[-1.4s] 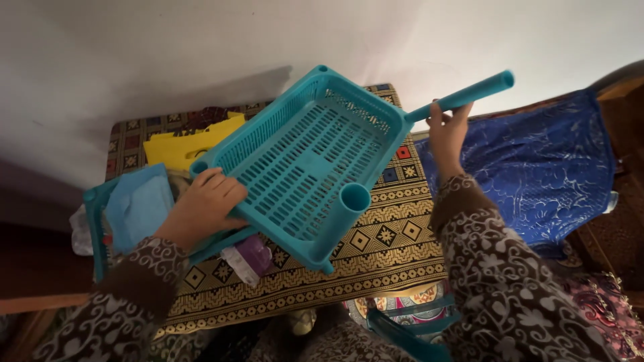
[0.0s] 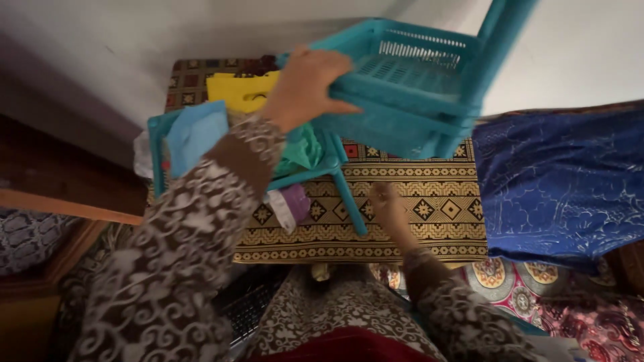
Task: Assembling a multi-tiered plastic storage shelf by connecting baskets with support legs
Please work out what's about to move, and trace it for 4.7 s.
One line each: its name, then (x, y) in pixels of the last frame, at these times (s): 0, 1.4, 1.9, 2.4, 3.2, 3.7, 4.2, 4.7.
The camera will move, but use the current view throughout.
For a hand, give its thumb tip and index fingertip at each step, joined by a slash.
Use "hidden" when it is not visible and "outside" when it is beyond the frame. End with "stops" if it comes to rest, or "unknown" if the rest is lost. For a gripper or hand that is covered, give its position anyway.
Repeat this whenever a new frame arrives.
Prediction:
teal nested baskets with legs: (402, 88) (444, 96) (460, 136) (439, 146) (405, 133) (423, 130) (408, 137) (408, 137)
long teal tube leg: (297, 179) (513, 204) (562, 250) (575, 233) (601, 57) outside (261, 50) (319, 11)
long teal tube leg: (349, 199) (519, 187) (526, 227) (541, 220) (538, 121) (387, 65) (368, 64) (402, 6)
left hand: (353, 111)/(349, 65) (447, 157)/(423, 131) (462, 177)/(451, 136) (394, 144)/(386, 140) (391, 159)/(359, 150) (347, 142)/(322, 129) (270, 70)/(244, 56) (330, 125)/(326, 117)
right hand: (372, 196)/(376, 183) (489, 190)/(476, 181) (509, 227)/(489, 211) (523, 224)/(503, 208) (480, 123)/(474, 123) (349, 96)/(355, 97) (357, 107)/(354, 96) (353, 47)/(360, 28)

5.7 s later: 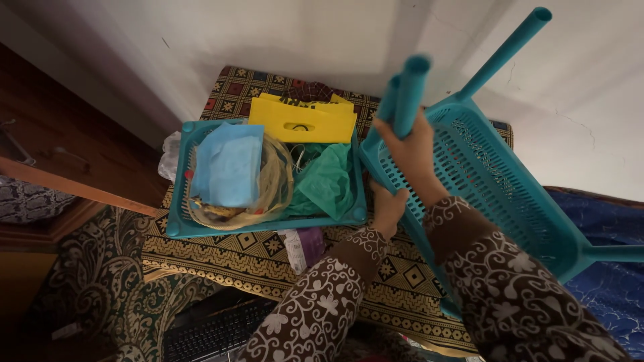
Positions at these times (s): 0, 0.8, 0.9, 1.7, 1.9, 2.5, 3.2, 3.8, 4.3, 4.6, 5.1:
teal nested baskets with legs: (478, 201) (444, 193) (443, 196) (456, 203) (454, 203) (526, 186) (503, 204) (486, 210) (487, 209) (479, 197) (476, 187)
long teal tube leg: (503, 53) (469, 66) (461, 76) (465, 91) (464, 87) (459, 67) (451, 37) (440, 29) (441, 33) (442, 21) (455, 6)
long teal tube leg: (387, 106) (364, 94) (359, 94) (368, 95) (362, 96) (390, 85) (436, 102) (478, 104) (483, 99) (472, 94) (501, 90)
long teal tube leg: (410, 96) (611, 236) (632, 294) (553, 328) (551, 327) outside outside outside outside outside outside
short teal tube foot: hidden hidden hidden hidden hidden hidden (555, 325) (545, 335) (541, 340) (522, 327) (510, 314)
left hand: (403, 191)/(374, 174) (417, 244)/(427, 219) (423, 218)/(413, 210) (427, 222)/(414, 215) (424, 221)/(415, 213) (495, 249)/(482, 234) (375, 213)/(366, 191) (379, 220)/(389, 188) (372, 213)/(387, 182) (382, 203)/(362, 179) (382, 197)/(361, 174)
right hand: (375, 122)/(390, 115) (550, 222)/(553, 220) (557, 272)/(566, 267) (506, 315)/(521, 314) (501, 312)/(519, 311) (598, 317)/(596, 307) (615, 292)/(597, 279) (618, 293)/(586, 274) (624, 302)/(593, 281) (604, 296)/(576, 271) (586, 290)/(557, 262)

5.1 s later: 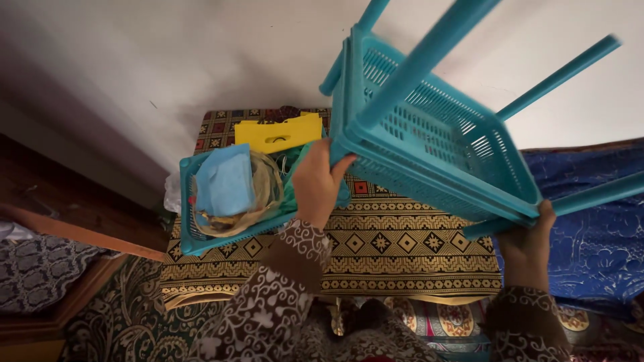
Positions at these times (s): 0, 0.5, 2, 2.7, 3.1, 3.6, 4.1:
teal nested baskets with legs: (428, 136) (418, 124) (393, 137) (385, 113) (365, 101) (363, 84) (341, 92)
long teal tube leg: (373, 13) hidden (329, 14) (309, 13) (276, 12) (262, 3) (242, 15)
long teal tube leg: (423, 60) (330, 75) (357, 49) (254, 54) (196, 93) (170, 89) (154, 90)
long teal tube leg: (599, 196) (597, 183) (555, 158) (576, 122) (502, 101) (466, 62) (439, 56)
short teal tube foot: hidden hidden hidden (329, 202) (341, 186) (327, 171) (313, 169)
short teal tube foot: (485, 229) (485, 210) (461, 214) hidden hidden (465, 163) (442, 156)
left hand: (354, 154)/(335, 143) (312, 163)/(307, 139) (310, 151)/(302, 131) (336, 153)/(313, 166) (331, 142)/(330, 152) (320, 126)/(322, 139) (304, 126)/(306, 137)
right hand: (549, 203)/(523, 190) (540, 192)/(527, 172) (508, 181)/(490, 175) (495, 165)/(494, 165) (456, 167)/(469, 148) (438, 156)/(444, 153) (419, 161)/(423, 169)

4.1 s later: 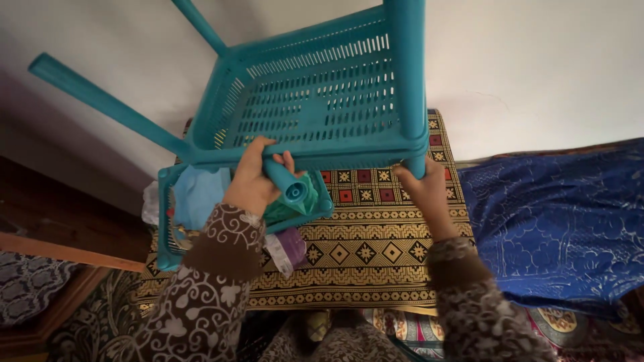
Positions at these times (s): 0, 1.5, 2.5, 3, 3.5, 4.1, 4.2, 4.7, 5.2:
teal nested baskets with legs: (310, 103) (279, 102) (259, 96) (275, 83) (174, 86) (345, 115) (386, 127) (424, 176) (409, 176)
long teal tube leg: (201, 27) (186, 13) (151, 25) hidden hidden hidden hidden (440, 53) (426, 56)
long teal tube leg: (109, 106) (34, 78) (16, 94) (32, 90) outside (167, 69) (230, 59) (337, 85) (333, 85)
long teal tube leg: (408, 65) (298, 87) (286, 72) (238, 95) (294, 58) (507, 224) (531, 268) (447, 258) (420, 261)
short teal tube foot: (285, 181) (218, 187) (212, 179) (202, 189) (181, 168) (305, 201) (335, 208) (367, 250) (342, 237)
short teal tube foot: (416, 167) (365, 199) (361, 172) (359, 204) (357, 194) hidden hidden hidden hidden
left hand: (273, 138)/(277, 149) (219, 137)/(233, 142) (209, 133)/(234, 155) (203, 133)/(223, 147) (157, 126)/(161, 135) (307, 149)/(306, 152) (345, 157)/(335, 150) (356, 201)/(357, 212) (327, 244)/(326, 233)
right hand: (392, 172)/(397, 180) (379, 219)/(366, 227) (352, 184)/(356, 197) (370, 201)/(366, 224) (350, 204)/(355, 204) (493, 161)/(451, 152) (488, 179)/(468, 166) (447, 257)/(455, 237) (443, 241)/(438, 227)

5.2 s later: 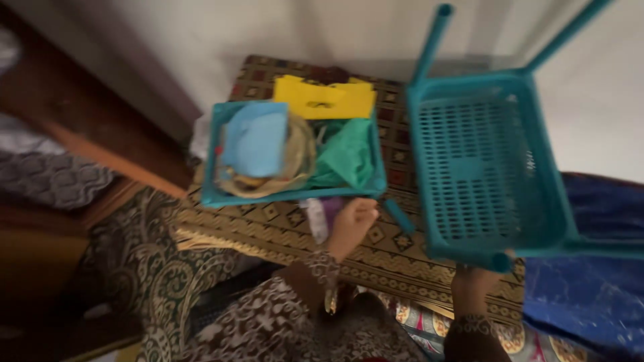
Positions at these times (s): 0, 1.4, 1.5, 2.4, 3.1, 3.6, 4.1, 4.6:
teal nested baskets with legs: (478, 169) (456, 154) stops
long teal tube leg: (565, 35) (532, 43) stops
long teal tube leg: (431, 45) (415, 32) stops
single teal perforated basket: (294, 153) (294, 153) (294, 153) (294, 153) (294, 153) (294, 153) (298, 156) (290, 180)
wicker basket with blue cloth bag: (264, 148) (237, 105) (216, 103) (231, 74) (254, 59) (258, 66) (243, 74) (243, 74)
green plastic bag: (345, 156) (345, 156) (333, 164) (391, 130) (384, 122) (347, 152) stops
yellow bag with cut-out handle: (324, 100) (324, 100) (324, 100) (324, 100) (324, 100) (324, 100) (324, 100) (333, 122)
pile of small packets and clutter: hidden (288, 152) (288, 152) (288, 152) (288, 152) (288, 152) (275, 156) (269, 165)
left hand: (375, 214)/(375, 203) (201, 138)/(194, 116) (191, 143)/(176, 122) (218, 105)/(206, 102) (244, 84)/(233, 86) (249, 110)/(247, 91) (228, 184)/(228, 175) (210, 165)/(220, 174)
right hand: (498, 245)/(491, 229) (326, 131)/(345, 104) (330, 166)/(347, 119) (414, 146)/(427, 141) (392, 158)/(415, 160) (375, 186)/(397, 167) (354, 197)/(349, 192) (369, 182)/(362, 171)

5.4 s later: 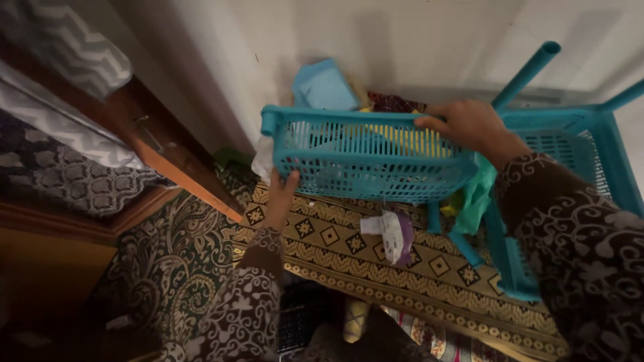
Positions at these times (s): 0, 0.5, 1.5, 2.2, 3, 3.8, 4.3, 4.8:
single teal perforated basket: (367, 156) (369, 136) (364, 131) (370, 107) (381, 112) (513, 107) outside outside
pile of small packets and clutter: (342, 161) hidden hidden hidden hidden (406, 175) stops
left hand: (296, 173)/(284, 159) (290, 157)/(274, 146) (280, 177)/(275, 171) (294, 143)/(283, 131) (320, 163)/(317, 141) (330, 103)/(333, 88) (500, 58)/(479, 32) (483, 78)/(463, 37)
right hand: (419, 125)/(425, 122) (408, 88)/(416, 97) (408, 82)/(417, 99) (417, 65)/(417, 85) (445, 67)/(437, 86) (511, 167)/(535, 161) (611, 233)/(643, 218) outside

